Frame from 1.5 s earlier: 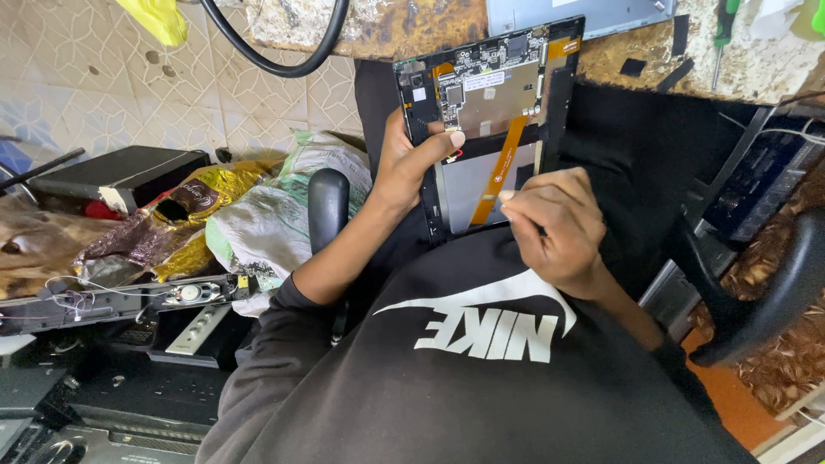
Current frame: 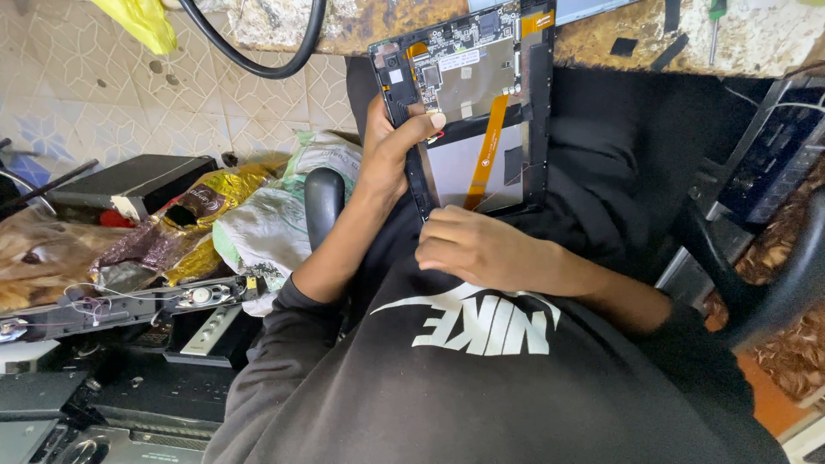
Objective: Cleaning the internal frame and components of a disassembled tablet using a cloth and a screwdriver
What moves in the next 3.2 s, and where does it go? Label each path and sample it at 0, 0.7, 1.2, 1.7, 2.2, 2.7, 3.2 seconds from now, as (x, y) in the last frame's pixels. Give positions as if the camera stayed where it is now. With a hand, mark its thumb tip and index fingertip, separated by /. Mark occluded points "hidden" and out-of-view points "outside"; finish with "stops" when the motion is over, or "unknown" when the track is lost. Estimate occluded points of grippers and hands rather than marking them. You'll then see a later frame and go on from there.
left hand: (439, 119)/(414, 125) (440, 121)/(419, 125) (442, 124)/(420, 126) (442, 125)/(422, 125) (443, 125)/(425, 127) (444, 127)/(429, 116) (442, 127)/(422, 127)
right hand: (419, 257)/(428, 256) (580, 209)/(588, 190) (549, 104)/(539, 95) (569, 93)/(565, 80) (548, 85)/(538, 55) (563, 103)/(557, 112) (541, 153)/(535, 161)

